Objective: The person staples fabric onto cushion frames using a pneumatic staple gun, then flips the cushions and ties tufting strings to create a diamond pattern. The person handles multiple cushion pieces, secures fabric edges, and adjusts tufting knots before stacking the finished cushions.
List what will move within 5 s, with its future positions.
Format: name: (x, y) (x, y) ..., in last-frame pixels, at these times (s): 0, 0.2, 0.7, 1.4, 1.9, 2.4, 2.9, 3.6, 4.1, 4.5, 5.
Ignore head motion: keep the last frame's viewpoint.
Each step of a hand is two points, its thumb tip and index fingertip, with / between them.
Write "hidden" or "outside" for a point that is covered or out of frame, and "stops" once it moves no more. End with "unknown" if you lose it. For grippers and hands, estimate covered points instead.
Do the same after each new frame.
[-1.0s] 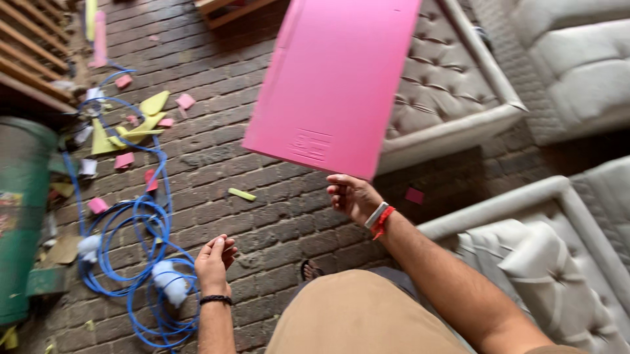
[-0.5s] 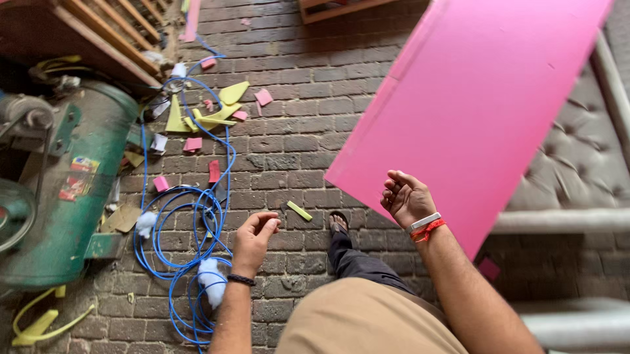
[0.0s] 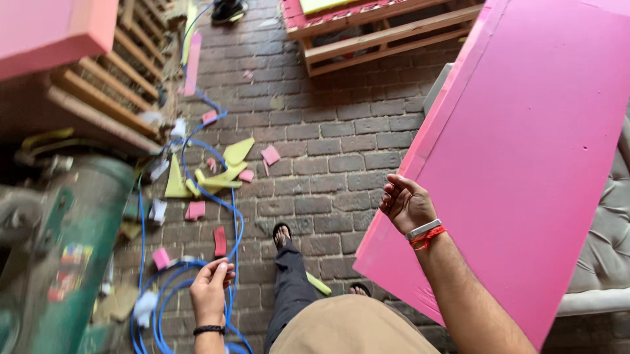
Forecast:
left hand: (223, 265)/(225, 260) (204, 203)/(207, 201) (221, 104)/(225, 104) outside outside outside outside outside outside outside outside
right hand: (398, 177)/(392, 179) (383, 140)/(376, 142) (358, 82)/(353, 84) outside outside outside outside outside outside outside outside

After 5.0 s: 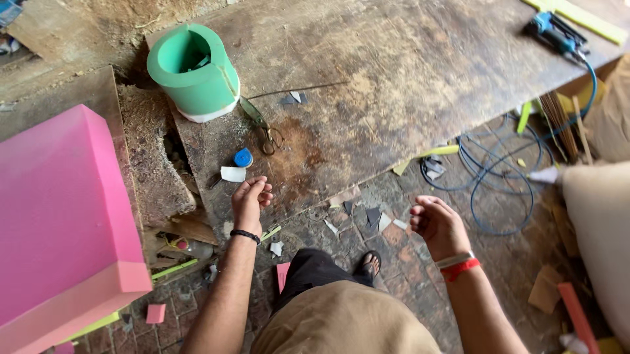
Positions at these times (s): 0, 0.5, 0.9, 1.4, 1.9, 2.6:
long thin metal tufting needle: (293, 89) (293, 89) (292, 109) (303, 113) (295, 100) (295, 100)
left hand: (260, 182)/(263, 179) (277, 106)/(276, 101) (284, 113)/(285, 114) (296, 124)/(298, 120) (273, 184)/(271, 184) (219, 145)/(216, 143)
right hand: (429, 201)/(423, 200) (403, 121)/(399, 124) (390, 111)/(385, 115) (368, 102)/(362, 107) (369, 79)/(364, 83) (333, 90)/(329, 93)

